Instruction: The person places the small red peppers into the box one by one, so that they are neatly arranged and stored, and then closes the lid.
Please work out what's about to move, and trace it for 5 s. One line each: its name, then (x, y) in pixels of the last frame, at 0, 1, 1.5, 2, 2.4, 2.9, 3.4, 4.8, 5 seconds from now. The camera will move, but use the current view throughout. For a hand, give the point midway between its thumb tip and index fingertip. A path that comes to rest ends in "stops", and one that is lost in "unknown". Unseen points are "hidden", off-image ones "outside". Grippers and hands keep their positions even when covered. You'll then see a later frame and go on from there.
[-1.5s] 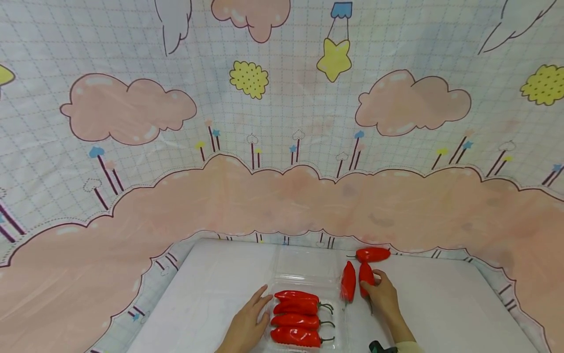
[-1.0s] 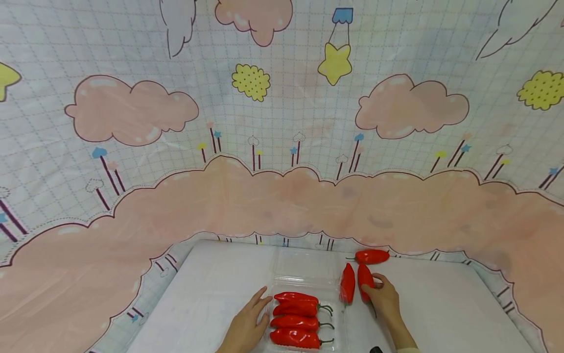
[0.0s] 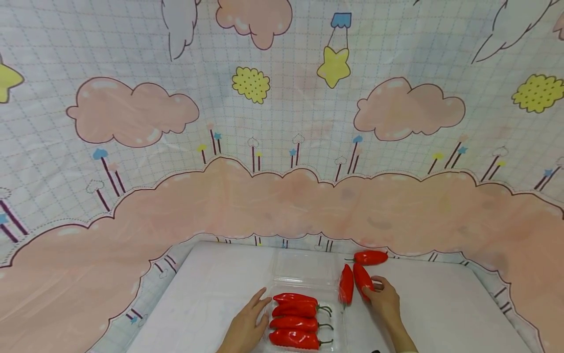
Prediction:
red pepper: (363, 280) (366, 273) (365, 270) (360, 271) (353, 271) (344, 276) (334, 285) (311, 315) (307, 318)
right hand: (363, 283) (365, 275) (364, 273) (360, 273) (353, 274) (343, 280) (334, 289) (309, 315) (306, 320)

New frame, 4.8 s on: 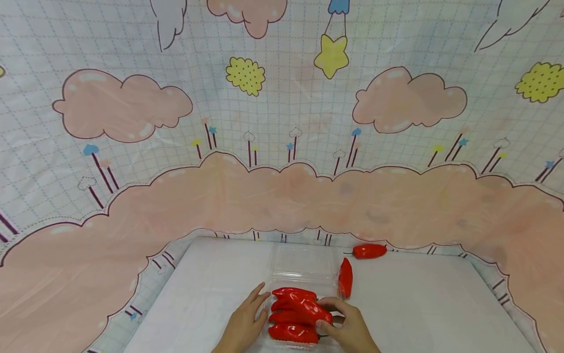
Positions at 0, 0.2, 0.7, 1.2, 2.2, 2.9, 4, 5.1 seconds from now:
red pepper: (309, 310) (306, 313) (299, 320) (295, 324) (292, 330) stops
right hand: (308, 310) (305, 315) (300, 323) (297, 327) (293, 326) (305, 308) (332, 288) (346, 274)

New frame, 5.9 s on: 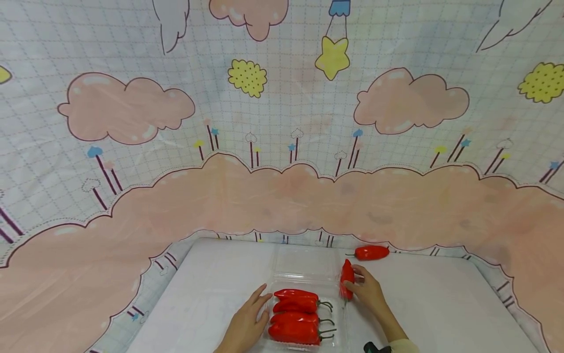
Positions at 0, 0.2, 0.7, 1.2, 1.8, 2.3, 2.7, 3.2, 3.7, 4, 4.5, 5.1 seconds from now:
red pepper: (347, 279) (347, 280) (348, 279) (350, 279) (354, 277) (357, 274) (358, 275) (359, 276) (359, 275) (359, 277) (353, 279) (343, 285)
right hand: (343, 274) (342, 274) (343, 274) (346, 276) (350, 275) (353, 273) (354, 273) (354, 272) (355, 273) (354, 273) (348, 277) (337, 283)

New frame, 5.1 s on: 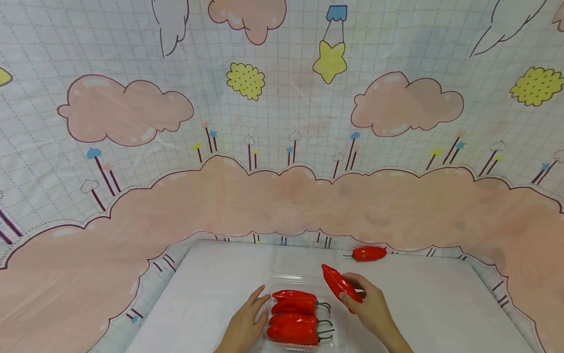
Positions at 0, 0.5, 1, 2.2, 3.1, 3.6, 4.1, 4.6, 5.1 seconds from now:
red pepper: (340, 285) (330, 288) (319, 292) (297, 307) (290, 311) stops
right hand: (335, 284) (325, 288) (313, 291) (294, 307) (287, 312) (287, 310) (291, 303) (296, 295) (304, 284)

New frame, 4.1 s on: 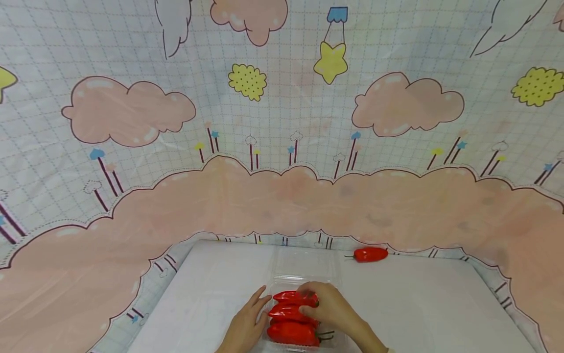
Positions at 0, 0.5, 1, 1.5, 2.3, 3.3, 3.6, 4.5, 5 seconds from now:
right hand: (292, 303) (297, 295) (305, 284) (317, 277) (340, 265) (357, 260) (359, 258) stops

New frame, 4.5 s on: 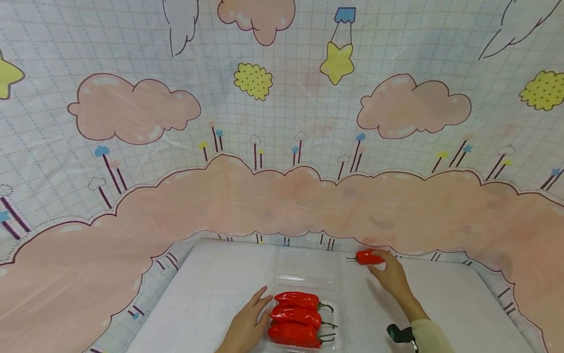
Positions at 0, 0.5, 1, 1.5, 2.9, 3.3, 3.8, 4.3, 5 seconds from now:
red pepper: (372, 257) (372, 257) (372, 258) (372, 258) (370, 263) (370, 265) (369, 267) (371, 266) (375, 270)

